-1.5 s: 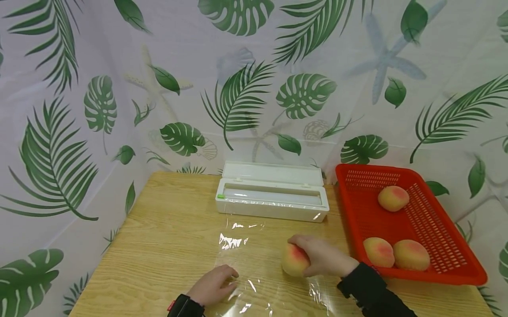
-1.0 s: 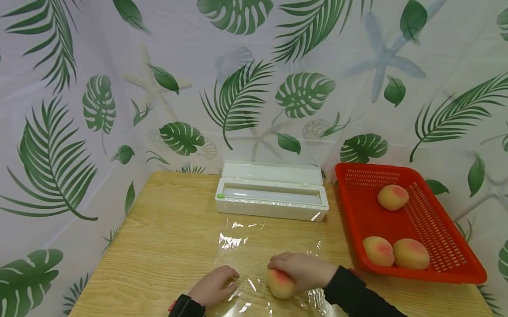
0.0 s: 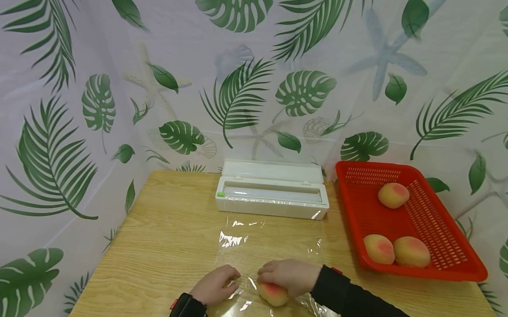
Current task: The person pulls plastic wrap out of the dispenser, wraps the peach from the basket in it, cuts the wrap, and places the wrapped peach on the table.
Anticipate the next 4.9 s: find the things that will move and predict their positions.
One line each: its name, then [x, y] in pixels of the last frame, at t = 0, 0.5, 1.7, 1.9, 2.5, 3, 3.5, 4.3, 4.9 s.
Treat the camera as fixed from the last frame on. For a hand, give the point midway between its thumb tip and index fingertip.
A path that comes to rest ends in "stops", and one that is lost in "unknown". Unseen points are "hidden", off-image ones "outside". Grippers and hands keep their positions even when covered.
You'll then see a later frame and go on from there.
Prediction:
left hand: [249, 271] [247, 271] [249, 272] [249, 273] [248, 278] [249, 298] [250, 304] [248, 303] [251, 301]
right hand: [278, 277] [276, 279] [271, 283] [271, 281] [286, 271] [307, 286] [301, 305] [302, 306] [300, 310]

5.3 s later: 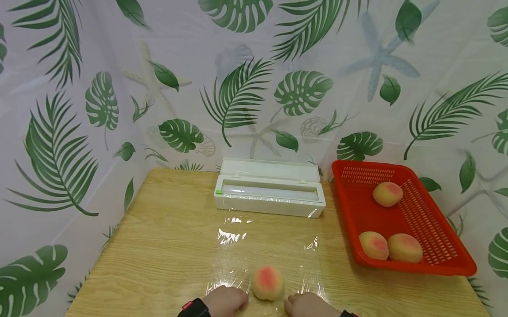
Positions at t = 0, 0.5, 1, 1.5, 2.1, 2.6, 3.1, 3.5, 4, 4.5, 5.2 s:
yellow and pink peach: [268, 284] [268, 284] [268, 284] [268, 284] [268, 283] [268, 282] [269, 280] [270, 274] [269, 267] [268, 261] [271, 256]
clear plastic wrap sheet: [268, 254] [268, 253] [268, 252] [267, 252] [268, 252] [268, 252] [268, 251] [269, 246] [270, 243] [271, 239] [270, 238]
left hand: [249, 300] [248, 298] [249, 293] [249, 286] [277, 280] [278, 275] [281, 273] [277, 263] [277, 254] [278, 245] [275, 247]
right hand: [294, 306] [293, 303] [293, 298] [299, 290] [297, 289] [298, 289] [298, 285] [289, 286] [279, 286] [282, 271] [283, 258]

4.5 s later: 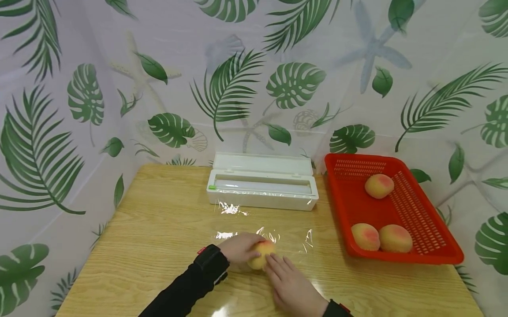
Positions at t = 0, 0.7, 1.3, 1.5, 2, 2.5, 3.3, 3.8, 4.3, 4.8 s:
yellow and pink peach: [262, 255] [264, 251] [265, 250] [265, 250] [265, 247] [263, 244] [263, 240] [264, 234] [264, 229] [264, 226]
clear plastic wrap sheet: [264, 234] [263, 233] [263, 232] [263, 232] [263, 230] [263, 228] [263, 224] [263, 222] [263, 220] [264, 217]
left hand: [271, 239] [269, 242] [271, 248] [270, 246] [268, 241] [268, 238] [268, 231] [269, 227] [271, 223] [270, 222]
right hand: [275, 265] [276, 253] [276, 250] [277, 250] [273, 248] [273, 240] [271, 231] [271, 227] [272, 224] [271, 221]

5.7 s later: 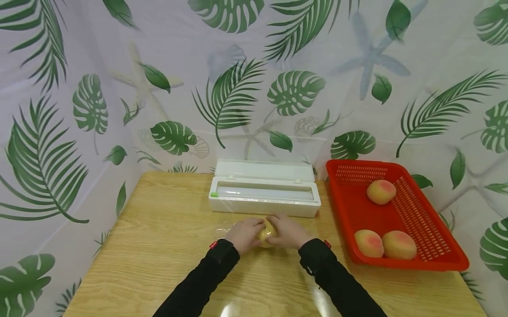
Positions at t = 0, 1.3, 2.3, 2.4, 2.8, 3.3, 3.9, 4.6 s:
yellow and pink peach: [266, 232] [263, 226] [264, 221] stops
clear plastic wrap sheet: [265, 224] [264, 220] [264, 216] stops
left hand: [271, 226] [271, 214] stops

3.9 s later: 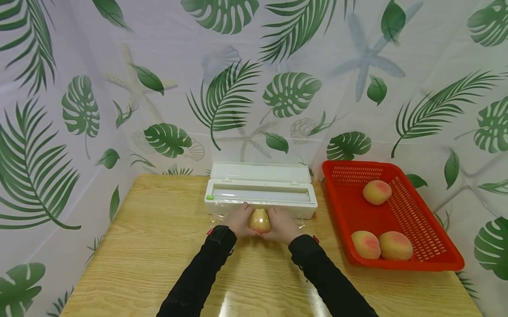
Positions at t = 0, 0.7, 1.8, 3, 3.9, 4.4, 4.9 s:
left hand: [266, 217] [266, 218] [266, 216] [264, 214] [235, 219] [224, 220] [221, 198]
right hand: [270, 217] [269, 218] [269, 216] [270, 216] [294, 222] [301, 222] [291, 213]

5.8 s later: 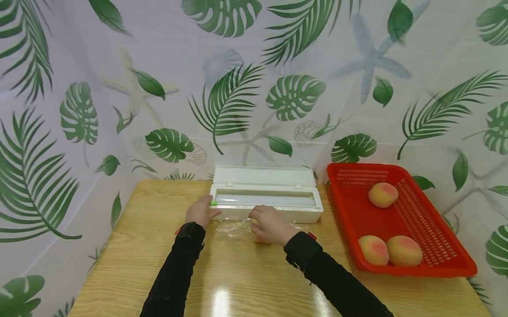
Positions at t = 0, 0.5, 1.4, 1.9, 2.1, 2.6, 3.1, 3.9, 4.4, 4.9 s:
right hand: [259, 215] [235, 207] [223, 205] [226, 204] [227, 204] [228, 204] [229, 204] [239, 203] [248, 202] [259, 202]

